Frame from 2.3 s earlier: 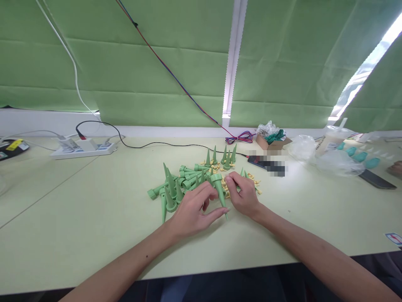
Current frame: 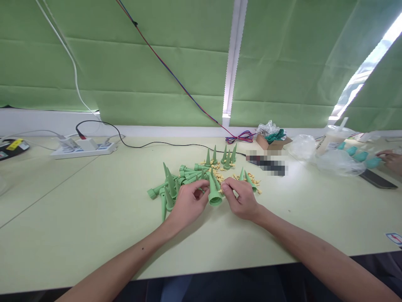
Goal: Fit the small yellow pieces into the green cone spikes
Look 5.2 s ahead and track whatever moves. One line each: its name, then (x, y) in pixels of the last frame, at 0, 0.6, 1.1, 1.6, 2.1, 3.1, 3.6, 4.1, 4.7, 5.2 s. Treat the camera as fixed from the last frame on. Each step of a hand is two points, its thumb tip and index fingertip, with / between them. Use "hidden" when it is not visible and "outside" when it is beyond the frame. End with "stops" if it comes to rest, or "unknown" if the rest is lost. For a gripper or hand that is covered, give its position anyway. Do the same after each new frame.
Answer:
green cone spike: (214, 191) (214, 188) (215, 186) (217, 187) (218, 186) (219, 194) (218, 190) (217, 187) (216, 185) (221, 182)
small yellow valve piece: (220, 191) (220, 190) (220, 189) hidden hidden (223, 188) (223, 187) hidden hidden (227, 185)
right hand: (224, 185)/(226, 196) (224, 184)/(227, 195) (223, 184)/(227, 194) (223, 183)/(228, 194) (226, 178)/(227, 188) (226, 180)/(225, 189) (226, 181)/(226, 189) (225, 181)/(229, 192) (227, 181)/(227, 191) (231, 179)/(228, 185)

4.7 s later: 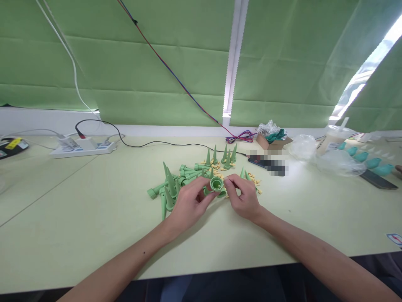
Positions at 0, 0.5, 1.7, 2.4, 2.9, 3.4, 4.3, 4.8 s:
left hand: (215, 191)/(212, 191) (214, 184)/(213, 200) (213, 182)/(217, 208) (215, 185)/(215, 204) (218, 189)/(211, 202) (220, 193)/(212, 201) (215, 192)/(211, 198) (215, 192)/(218, 190)

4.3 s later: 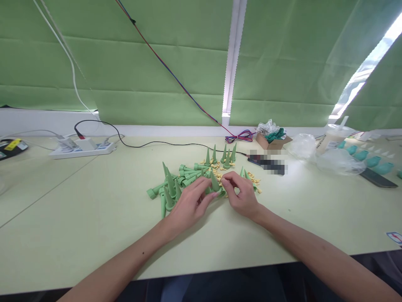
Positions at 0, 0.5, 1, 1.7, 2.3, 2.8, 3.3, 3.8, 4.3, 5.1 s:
green cone spike: (215, 183) (216, 185) (216, 186) (217, 189) (220, 186) (216, 193) (216, 192) (216, 192) (215, 191) (215, 188)
left hand: (215, 192)/(210, 198) (214, 192)/(217, 190) (213, 193)/(218, 188) (211, 191)/(220, 183) (210, 187)/(210, 188) (218, 189)/(215, 204) (219, 193)/(212, 202) (221, 194)/(211, 201) (220, 193)/(210, 203) (218, 194)/(206, 204)

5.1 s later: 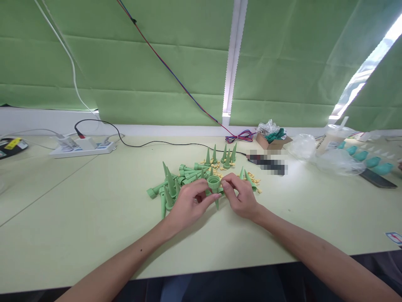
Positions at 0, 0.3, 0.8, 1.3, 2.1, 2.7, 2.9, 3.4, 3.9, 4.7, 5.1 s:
left hand: (219, 194)/(206, 204) (216, 195)/(209, 202) (212, 192)/(221, 187) (206, 191)/(214, 186) (211, 179)/(206, 202) (215, 187)/(209, 203) (215, 187)/(210, 203) (219, 192)/(213, 198) (218, 194)/(211, 197) (219, 196)/(213, 197) (221, 201)/(215, 196)
right hand: (224, 184)/(225, 190) (225, 184)/(228, 193) (224, 182)/(228, 193) (226, 184)/(225, 192) (228, 182)/(224, 186) (225, 185)/(224, 191) (224, 185)/(226, 195) (224, 184)/(228, 193) (223, 184)/(229, 193) stops

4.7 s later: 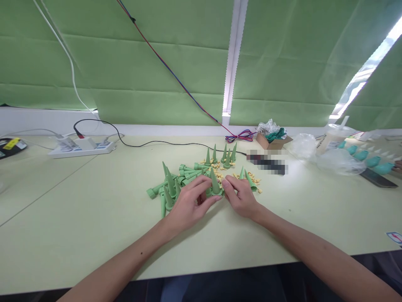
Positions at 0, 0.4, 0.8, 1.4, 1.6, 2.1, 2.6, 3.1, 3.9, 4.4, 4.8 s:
green cone spike: (215, 185) (216, 185) (216, 185) (215, 185) (217, 184) (218, 186) (216, 193) (216, 194) (216, 193) stops
left hand: (219, 196)/(213, 197) (221, 201)/(216, 196) (219, 197)/(216, 195) (216, 193)/(219, 187) (209, 186)/(210, 176) (208, 182)/(205, 204) (215, 187)/(206, 209) (216, 189)/(205, 208) (217, 192)/(207, 207) stops

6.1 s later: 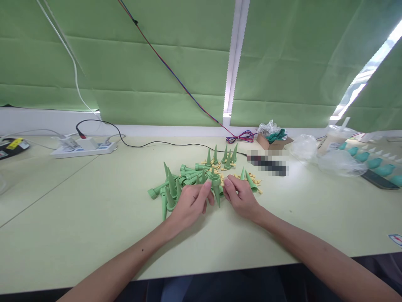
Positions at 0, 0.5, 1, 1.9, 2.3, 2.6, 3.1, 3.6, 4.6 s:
left hand: (211, 182)/(212, 207) (208, 174)/(216, 211) (209, 176)/(216, 208) (211, 182)/(212, 199) (212, 181)/(214, 198) (212, 181)/(217, 198) (213, 182)/(218, 200) (215, 184)/(215, 201) (218, 189)/(213, 201)
right hand: (225, 181)/(231, 195) (223, 186)/(227, 197) (223, 185)/(226, 196) (217, 199)/(216, 196) (219, 195)/(217, 196) (221, 192)/(217, 196) (221, 193)/(219, 199) (223, 191)/(221, 199) (223, 187)/(228, 197)

